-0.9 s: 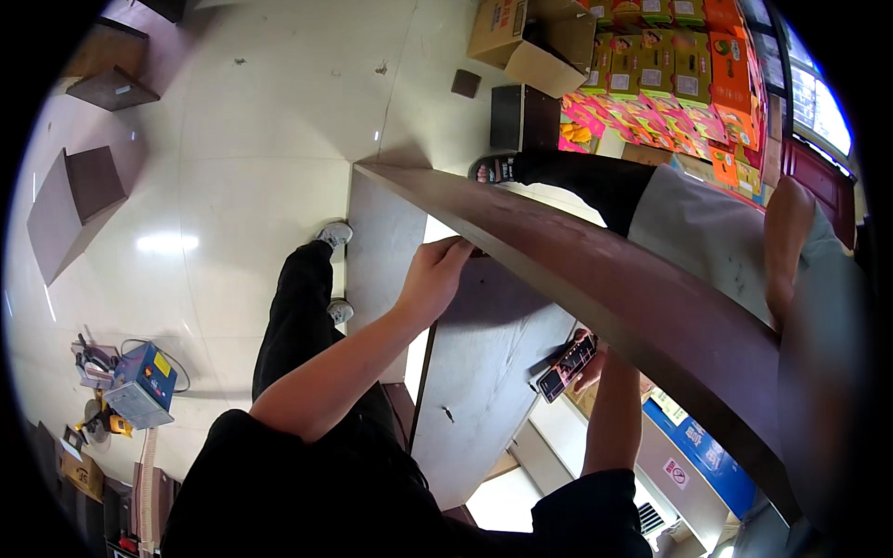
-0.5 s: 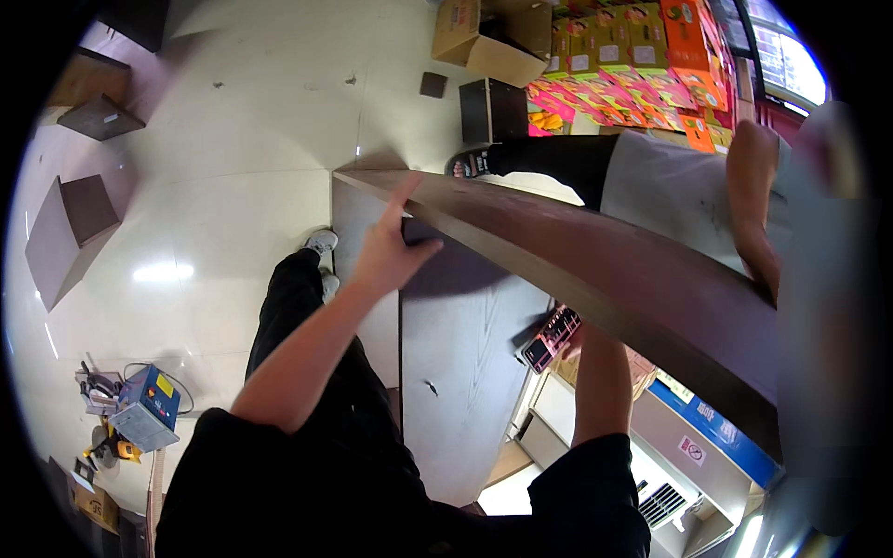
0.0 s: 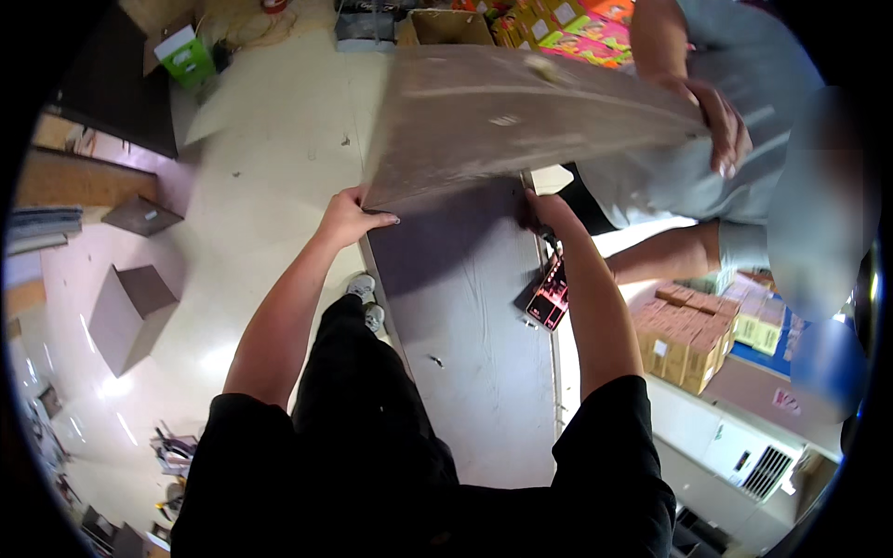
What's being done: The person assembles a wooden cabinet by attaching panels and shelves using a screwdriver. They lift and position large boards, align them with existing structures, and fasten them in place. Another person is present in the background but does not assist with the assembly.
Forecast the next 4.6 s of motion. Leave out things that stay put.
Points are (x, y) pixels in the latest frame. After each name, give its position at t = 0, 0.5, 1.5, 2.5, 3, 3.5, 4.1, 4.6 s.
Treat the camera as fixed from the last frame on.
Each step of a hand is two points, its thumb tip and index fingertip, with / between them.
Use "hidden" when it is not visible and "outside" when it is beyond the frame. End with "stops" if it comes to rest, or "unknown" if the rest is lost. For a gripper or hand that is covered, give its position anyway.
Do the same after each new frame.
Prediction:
stubby gray-and-black screwdriver: hidden (432, 396) (417, 236) (400, 228) (385, 222) (380, 203) (372, 200) (459, 505)
left hand: (391, 219)/(381, 199) (371, 201)/(369, 184) (383, 231)/(391, 194) (385, 230)/(391, 196) (382, 229)/(390, 193) (379, 218)/(379, 202) (373, 206)/(377, 193) (368, 180)/(363, 164)
right hand: (527, 192)/(533, 203) (453, 385)/(440, 374) (414, 246)/(426, 221) (401, 233)/(418, 218) (394, 236)/(413, 230) (393, 210)/(410, 208) (394, 203)/(407, 212) (466, 511)/(462, 516)

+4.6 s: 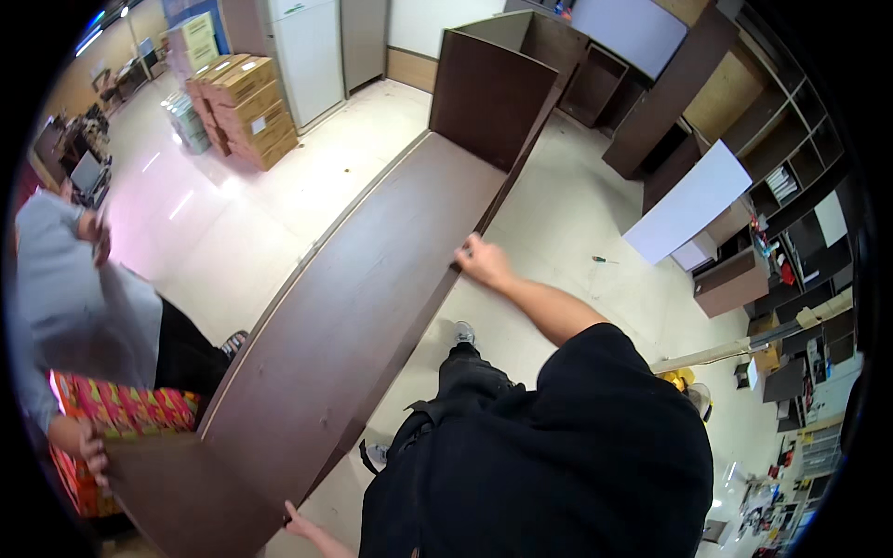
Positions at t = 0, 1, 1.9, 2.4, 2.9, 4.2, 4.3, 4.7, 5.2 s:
stubby gray-and-black screwdriver: (458, 262) (496, 171) (526, 162) (526, 188) (499, 163) (490, 163) stops
left hand: (285, 503)/(282, 509) (479, 217)/(485, 220) (481, 213)/(483, 216) (482, 209)/(484, 212) (487, 206)/(486, 214) stops
right hand: (458, 253)/(471, 246) (500, 176)/(502, 167) (523, 162)/(520, 148) (522, 177)/(526, 184) (502, 166)/(501, 154) (506, 161)/(492, 161) (500, 159)/(487, 156) (498, 172)/(498, 166) (500, 169)/(489, 165)

